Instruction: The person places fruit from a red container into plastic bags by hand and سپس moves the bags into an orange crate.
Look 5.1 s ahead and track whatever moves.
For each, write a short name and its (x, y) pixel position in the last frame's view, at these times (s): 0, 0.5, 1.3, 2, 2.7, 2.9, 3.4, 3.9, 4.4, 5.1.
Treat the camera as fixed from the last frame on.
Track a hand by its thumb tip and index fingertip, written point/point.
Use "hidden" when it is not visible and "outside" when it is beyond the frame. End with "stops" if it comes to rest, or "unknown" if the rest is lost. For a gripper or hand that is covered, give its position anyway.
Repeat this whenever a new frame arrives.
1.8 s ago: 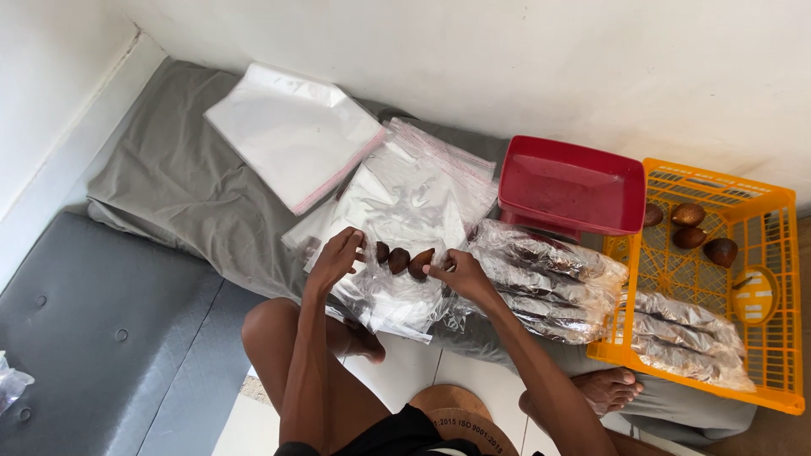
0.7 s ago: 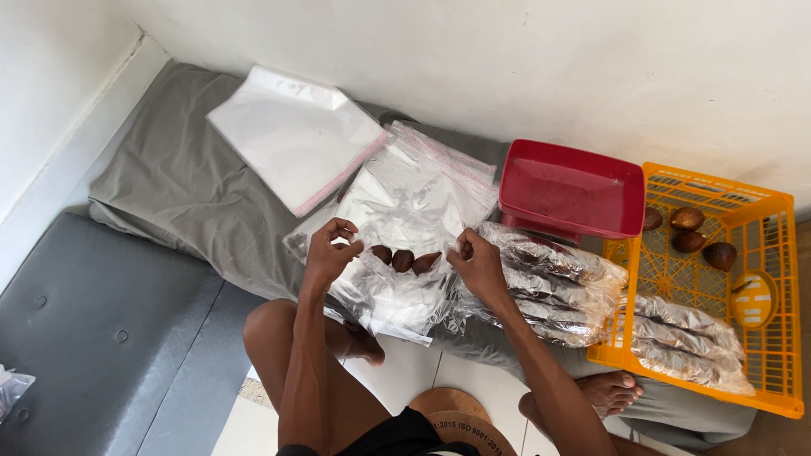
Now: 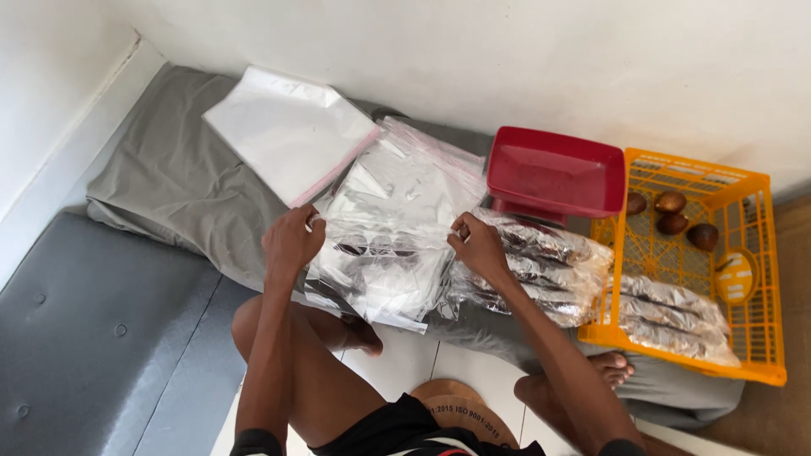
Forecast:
clear plastic bag of brown fruit: (383, 242) (385, 241) (389, 249) (387, 241) (372, 245) (374, 238) (372, 240) (380, 244) (367, 235) (366, 236)
left hand: (320, 224)/(317, 226) (343, 216)/(334, 220) (362, 229)/(349, 217) (326, 211)/(323, 204) (303, 212)/(301, 216) (313, 213)/(305, 215) (330, 208)/(324, 204) (335, 214)/(327, 209) (280, 202)/(273, 200) (297, 204)/(292, 209)
right hand: (450, 241)/(453, 234) (429, 226)/(435, 231) (422, 245)/(431, 234) (444, 227)/(451, 227) (441, 236)/(443, 234) (433, 234)/(438, 231) (409, 215)/(419, 227) (422, 232)/(433, 232) (443, 223)/(444, 207) (436, 214)/(441, 217)

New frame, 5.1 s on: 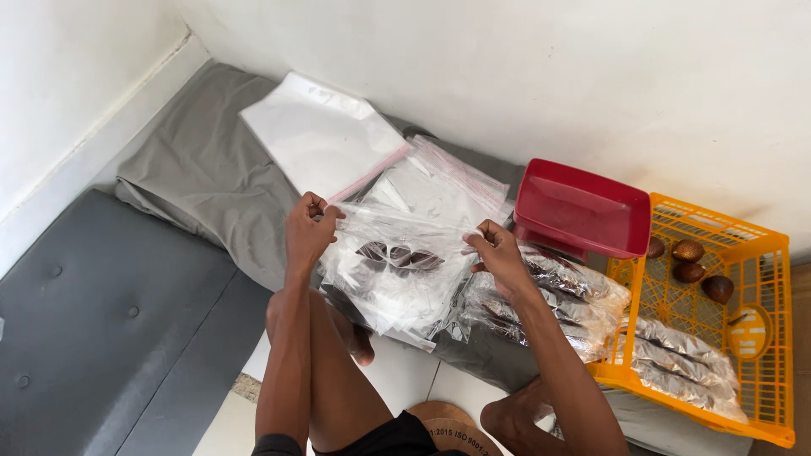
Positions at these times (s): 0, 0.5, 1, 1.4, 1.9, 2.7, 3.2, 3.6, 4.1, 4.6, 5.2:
clear plastic bag of brown fruit: (398, 250) (403, 251) (406, 251) (407, 250) (409, 249) (405, 237) (399, 211) (394, 224) (407, 221) stops
left hand: (336, 211)/(331, 215) (349, 205)/(351, 208) (369, 214)/(361, 212) (369, 217)/(360, 213) (368, 217)/(360, 214) (330, 195)/(322, 191) (317, 171)/(322, 170) (345, 191)/(337, 187) (363, 191)/(358, 183) (370, 218)/(362, 208) (317, 186)/(322, 176)
right hand: (467, 236)/(472, 240) (466, 234)/(468, 230) (457, 239)/(462, 235) (460, 236)/(463, 235) (462, 236)/(465, 237) (499, 237)/(504, 225) (467, 191)/(473, 187) (451, 217)/(462, 228) (453, 227)/(457, 221) (454, 234)/(464, 238) (489, 221)/(496, 223)

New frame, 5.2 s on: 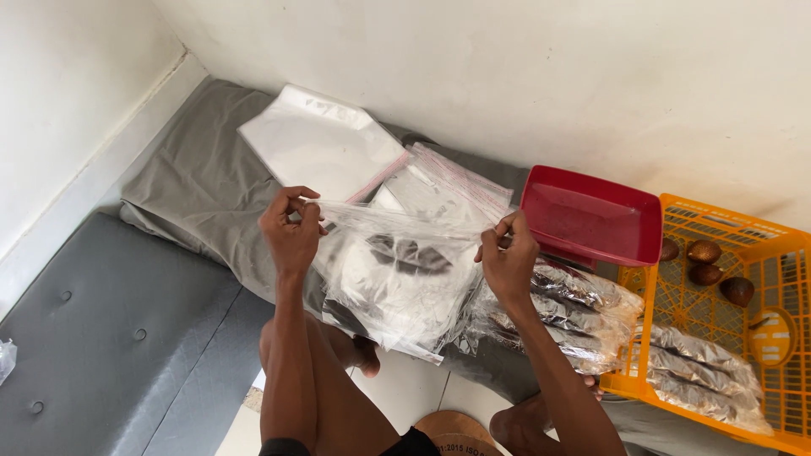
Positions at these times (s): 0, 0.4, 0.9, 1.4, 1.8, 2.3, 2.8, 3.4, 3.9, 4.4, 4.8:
clear plastic bag of brown fruit: (404, 244) (403, 245) (394, 215) (405, 229) (407, 224) (405, 221) (404, 223) (406, 224) (411, 217) (409, 236) (399, 206)
left hand: (312, 208)/(316, 198) (311, 187)/(321, 186) (320, 207)/(323, 203) (363, 241)/(355, 231) (352, 228)/(342, 226) (330, 220)/(328, 214) (323, 218)/(329, 206) (341, 231)/(344, 221) (332, 201)/(340, 189) (306, 157)/(315, 155) (295, 156)/(306, 150)
right hand: (491, 236)/(498, 238) (489, 208)/(485, 197) (472, 220)/(476, 209) (450, 239)/(462, 250) (463, 242)/(472, 246) (480, 242)/(483, 237) (480, 233)/(473, 225) (485, 236)/(483, 226) (497, 198)/(500, 199) (506, 147)/(492, 144) (495, 151)/(484, 146)

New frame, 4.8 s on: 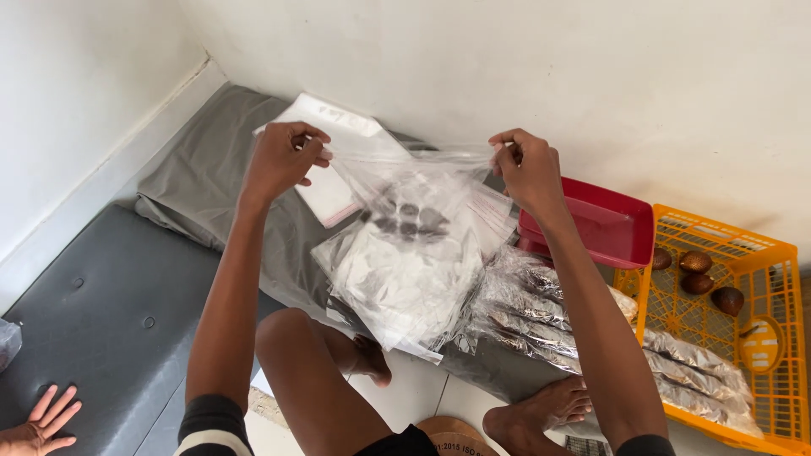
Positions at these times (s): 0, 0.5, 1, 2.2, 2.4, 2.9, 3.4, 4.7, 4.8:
clear plastic bag of brown fruit: (411, 196) (409, 245) (408, 238) (407, 240) (406, 241) (403, 248) (405, 253) stops
left hand: (319, 146)/(328, 142) (344, 299)/(342, 304) (382, 217)/(384, 208) (379, 230)/(383, 206) (377, 229)/(383, 212) (378, 227)/(380, 220) (366, 238)/(373, 220) (362, 243)/(361, 233) (360, 245)/(361, 234)
right hand: (500, 149)/(490, 145) (487, 299)/(474, 291) (431, 218)/(434, 206) (435, 231)/(430, 204) (436, 231)/(429, 211) (428, 230)/(425, 223) (438, 235)/(433, 217) (447, 243)/(443, 236) (446, 243)/(441, 237)

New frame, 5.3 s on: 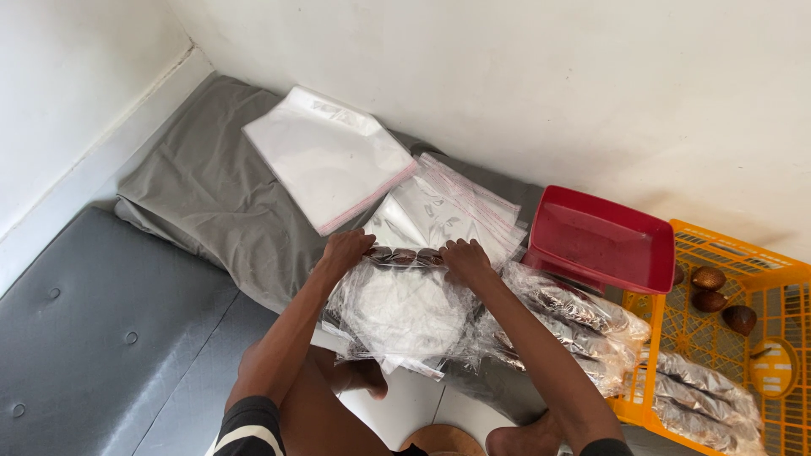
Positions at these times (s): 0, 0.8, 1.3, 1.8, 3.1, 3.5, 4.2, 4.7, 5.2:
left hand: (364, 254)/(369, 244) (361, 265)/(369, 250) (360, 270)/(364, 257) (359, 264)/(364, 250) (362, 282)/(369, 261) (362, 284)/(366, 265) (360, 276)/(362, 263) (366, 272)/(361, 270) (358, 290)/(360, 268)
right hand: (448, 274)/(445, 256) (450, 266)/(447, 255) (454, 266)/(446, 257) (451, 262)/(445, 259) (444, 284)/(445, 273) (449, 291)/(444, 276) (452, 278)/(441, 266) (442, 288)/(448, 286) (444, 294)/(444, 272)

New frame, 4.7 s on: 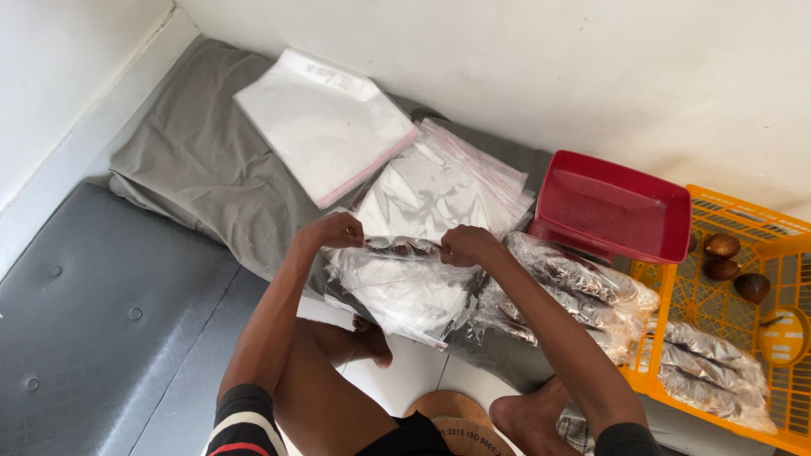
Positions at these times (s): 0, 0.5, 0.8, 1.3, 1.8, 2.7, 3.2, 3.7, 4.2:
clear plastic bag of brown fruit: (402, 252) (403, 258) (404, 259) (405, 264) (404, 270) (484, 353) (609, 428) (737, 394) (784, 343)
left hand: (366, 245)/(361, 243) (359, 263)/(361, 241) (359, 265)/(366, 245) (359, 271)/(370, 251) (359, 278)/(368, 260) (434, 355)/(440, 336) (556, 411)/(543, 408) (684, 361)/(667, 352) (743, 316)/(712, 305)
right hand: (445, 260)/(451, 258) (446, 267)/(446, 244) (448, 269)/(446, 249) (446, 270)/(443, 254) (447, 272)/(447, 263) (546, 382)/(538, 350) outside/(647, 451) outside/(792, 423) outside

